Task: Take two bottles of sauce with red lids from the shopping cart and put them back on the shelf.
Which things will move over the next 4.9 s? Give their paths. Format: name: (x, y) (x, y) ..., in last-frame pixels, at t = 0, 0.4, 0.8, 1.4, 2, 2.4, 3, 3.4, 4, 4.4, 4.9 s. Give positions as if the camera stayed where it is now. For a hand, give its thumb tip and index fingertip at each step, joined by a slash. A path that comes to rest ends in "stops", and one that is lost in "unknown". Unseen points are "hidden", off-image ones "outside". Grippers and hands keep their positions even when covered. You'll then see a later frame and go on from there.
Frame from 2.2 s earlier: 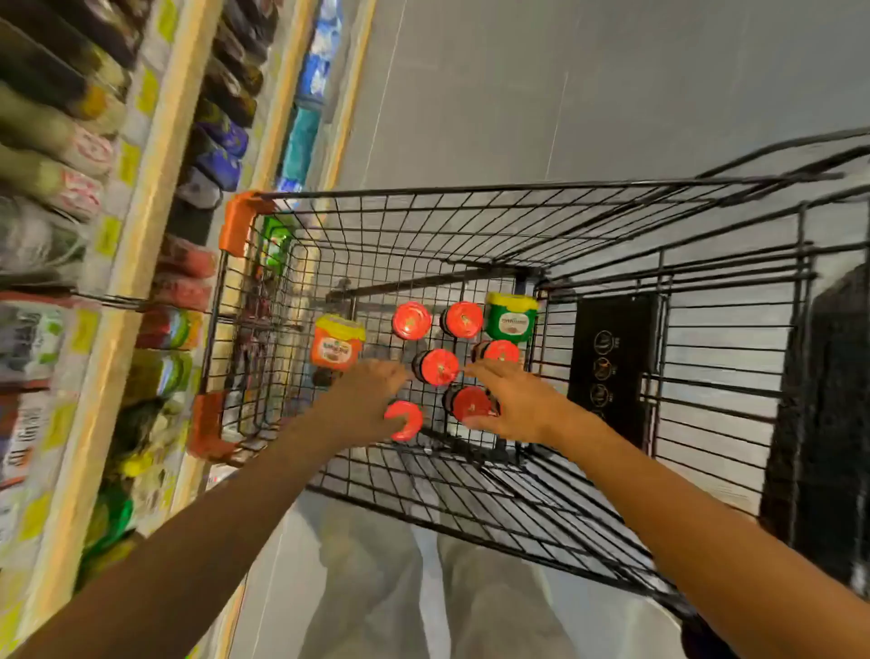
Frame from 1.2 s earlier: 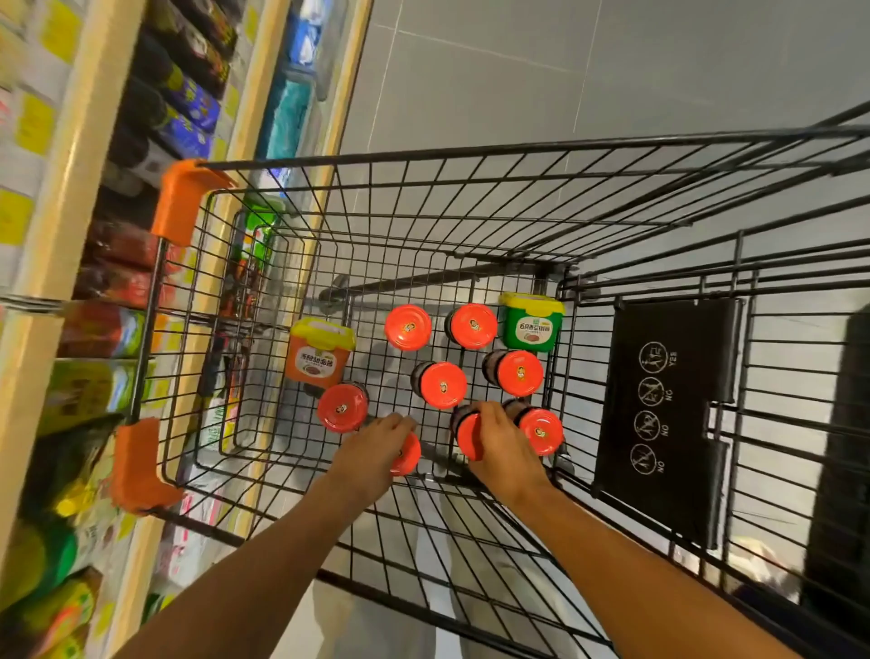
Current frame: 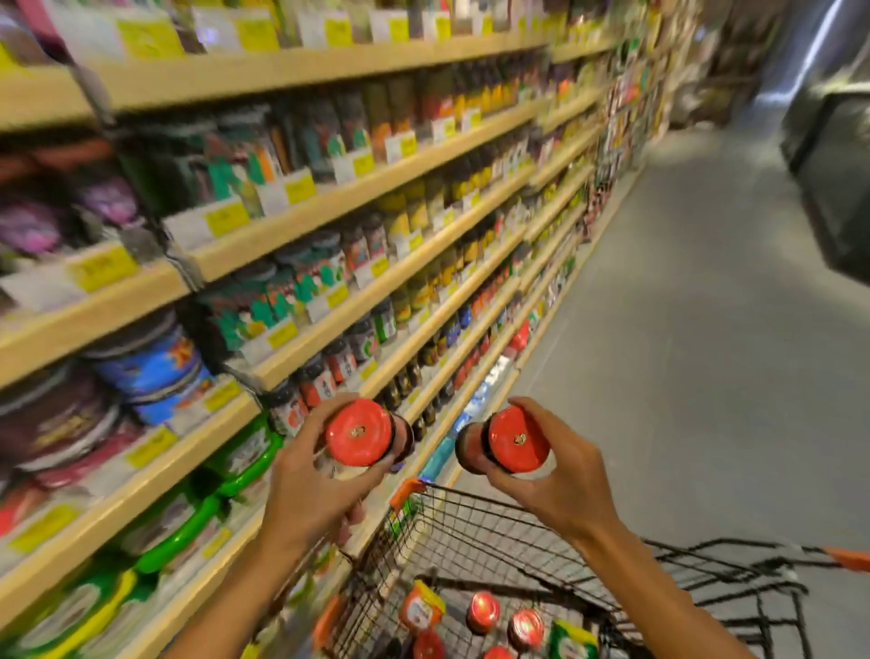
red-lidded sauce jar: (367, 433) (219, 401) outside hidden hidden hidden hidden hidden hidden hidden hidden
red-lidded sauce jar: (506, 442) (432, 378) (100, 467) hidden hidden hidden hidden hidden hidden hidden hidden
left hand: (393, 469)/(360, 401) (267, 442)/(203, 350) outside unknown
right hand: (480, 461)/(507, 404) (406, 413)/(429, 337) (111, 543)/(109, 389) unknown

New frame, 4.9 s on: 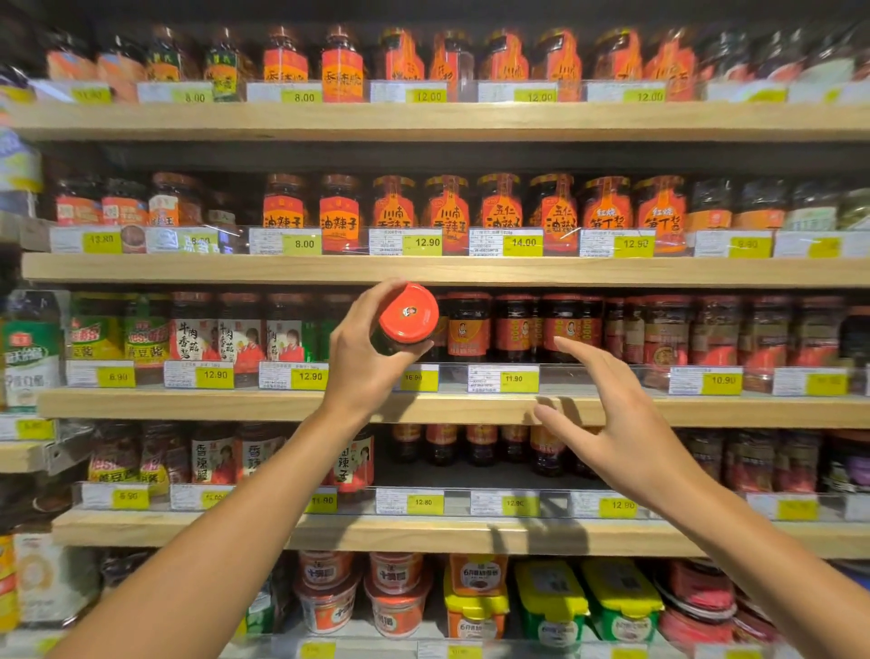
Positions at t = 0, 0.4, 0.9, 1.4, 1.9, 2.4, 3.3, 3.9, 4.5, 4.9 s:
left hand: (433, 344)/(401, 281) (442, 342)/(401, 289) (437, 313)/(380, 297) (443, 311)/(403, 328) (439, 413)/(424, 356) (497, 507)/(500, 437) outside outside outside outside
right hand: (540, 406)/(556, 335) (564, 414)/(574, 345) (578, 421)/(579, 346) (616, 436)/(613, 358) (623, 458)/(615, 380) (666, 530)/(641, 440) outside outside unknown

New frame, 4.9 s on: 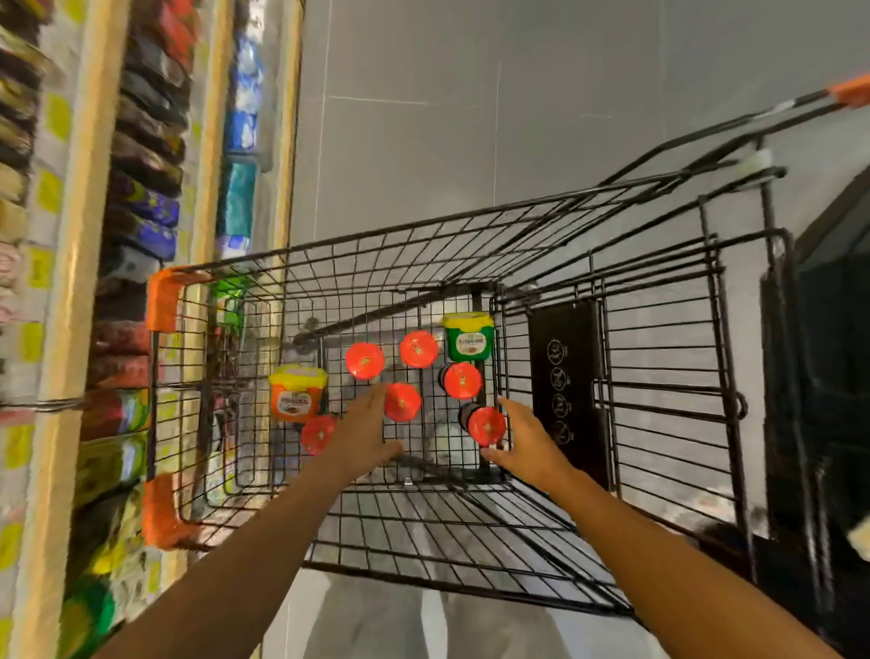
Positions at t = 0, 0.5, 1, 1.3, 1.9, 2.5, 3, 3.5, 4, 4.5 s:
red-lidded sauce jar: (401, 402) (401, 402) (399, 406) (380, 415) hidden hidden hidden hidden hidden hidden
red-lidded sauce jar: (484, 425) (480, 422) (478, 429) (477, 444) hidden hidden hidden hidden hidden hidden
right hand: (482, 456)/(499, 403) (468, 455)/(484, 407) (462, 455)/(482, 414) (450, 471)/(473, 412) (329, 588)/(478, 155) unknown

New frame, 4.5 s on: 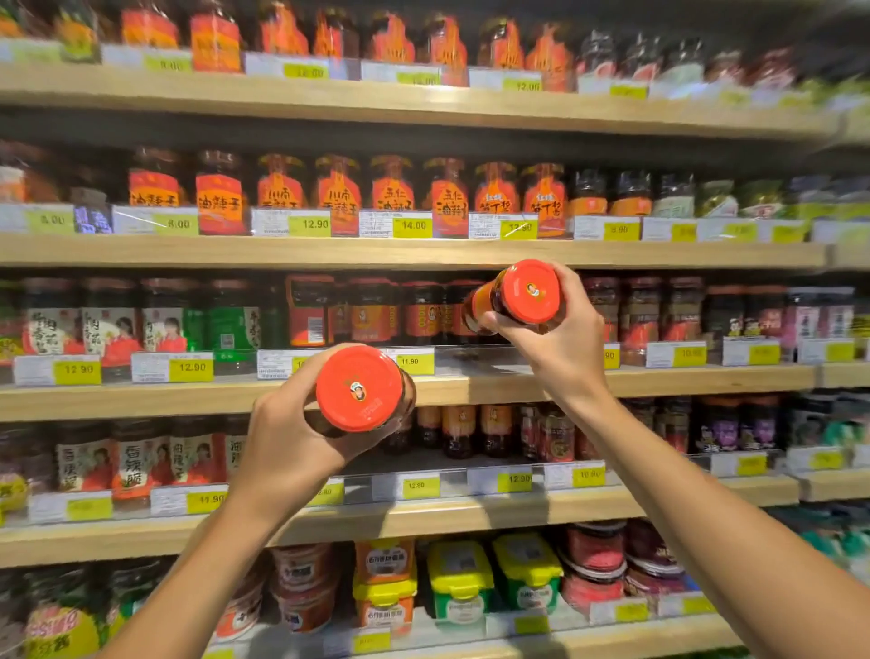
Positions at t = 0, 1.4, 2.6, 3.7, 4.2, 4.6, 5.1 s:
red-lidded sauce jar: (364, 391) (369, 368) (425, 313) (443, 313) hidden hidden hidden
red-lidded sauce jar: (517, 299) (490, 310) (489, 310) (489, 310) (489, 310) hidden hidden
left hand: (396, 436)/(368, 357) (401, 411)/(366, 334) (449, 313)/(399, 296) (495, 446)/(490, 378) (744, 588)/(726, 520) outside outside
right hand: (486, 318)/(532, 267) (479, 317)/(514, 310) (561, 369)/(572, 322) (589, 426)/(590, 374) outside/(856, 535) outside outside

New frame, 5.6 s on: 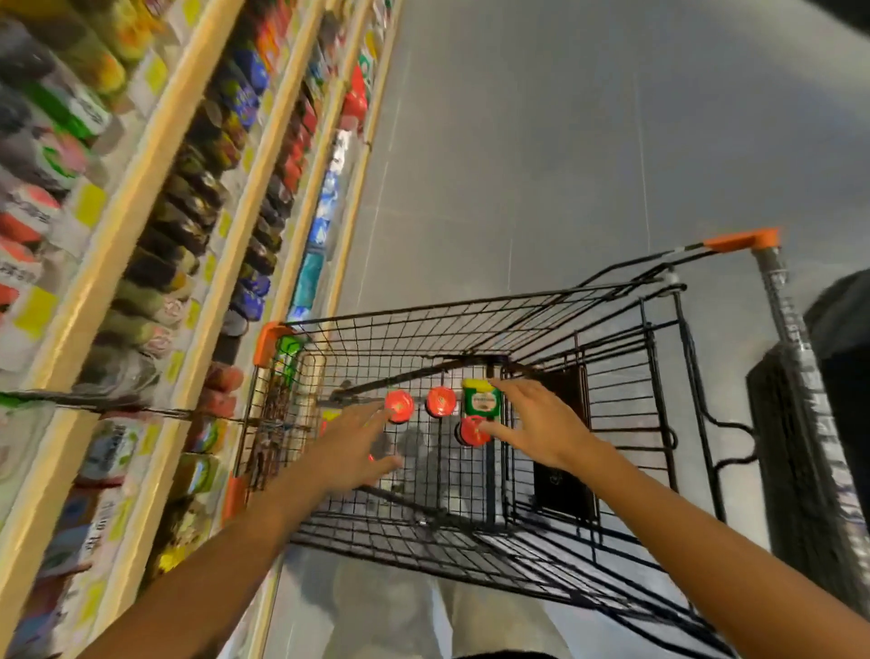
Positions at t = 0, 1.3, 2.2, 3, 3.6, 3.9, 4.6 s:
red-lidded sauce jar: (440, 401) (440, 401) (447, 406) (330, 253) hidden hidden hidden
red-lidded sauce jar: (473, 431) (475, 432) (499, 427) (561, 266) hidden hidden hidden
left hand: (414, 456)/(397, 401) (441, 452)/(445, 404) (436, 419)/(451, 390) (392, 288)/(298, 184) unknown
right hand: (481, 424)/(494, 377) (462, 446)/(478, 417) (478, 441)/(504, 413) (521, 311)/(572, 206) unknown

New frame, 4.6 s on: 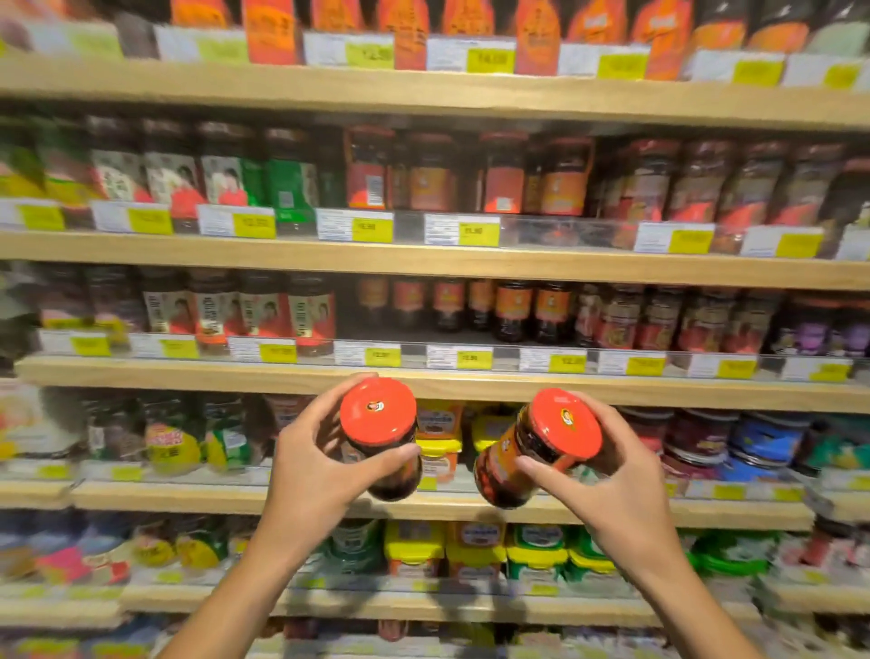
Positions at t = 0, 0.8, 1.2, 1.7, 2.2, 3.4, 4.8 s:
red-lidded sauce jar: (381, 435) (313, 388) (300, 391) (287, 405) (287, 407) (357, 304) (385, 305)
red-lidded sauce jar: (540, 446) (445, 308) (441, 309) (432, 308) stops
left hand: (412, 461)/(376, 381) (347, 430)/(314, 347) (332, 429)/(299, 350) (322, 431)/(287, 360) (322, 434)/(286, 361) (394, 313)/(340, 284) (400, 323)/(366, 310)
right hand: (520, 471)/(553, 398) (410, 335)/(466, 284) (414, 328)/(452, 314) (417, 294)/(449, 308) (435, 298)/(464, 292) (503, 357)/(514, 314) (544, 374)/(542, 331)

